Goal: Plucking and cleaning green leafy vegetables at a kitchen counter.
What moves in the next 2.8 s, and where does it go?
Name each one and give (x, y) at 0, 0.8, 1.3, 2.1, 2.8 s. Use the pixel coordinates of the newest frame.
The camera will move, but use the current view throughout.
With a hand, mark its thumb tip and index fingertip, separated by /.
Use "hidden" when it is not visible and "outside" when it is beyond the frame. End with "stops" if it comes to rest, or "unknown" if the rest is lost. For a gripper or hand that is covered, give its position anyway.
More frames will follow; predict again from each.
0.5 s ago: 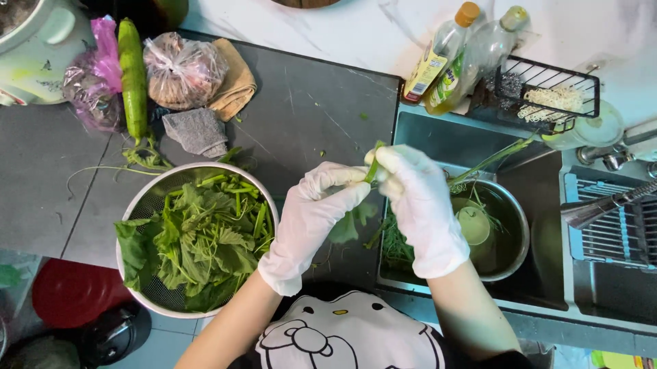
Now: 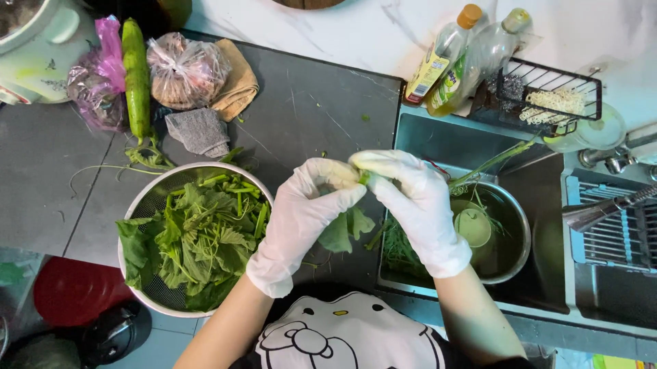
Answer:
leafy green vine stem: (359, 193) (350, 189) (355, 184) (331, 197) (341, 201)
left hand: (365, 194)/(357, 178) (352, 197)/(344, 190) (346, 199)/(341, 194) (338, 198)/(328, 187) (341, 201)/(343, 185)
right hand: (366, 179)/(361, 163) (404, 143)/(393, 140) (246, 188)/(249, 168) (349, 193)/(341, 184) (344, 198)/(342, 194)

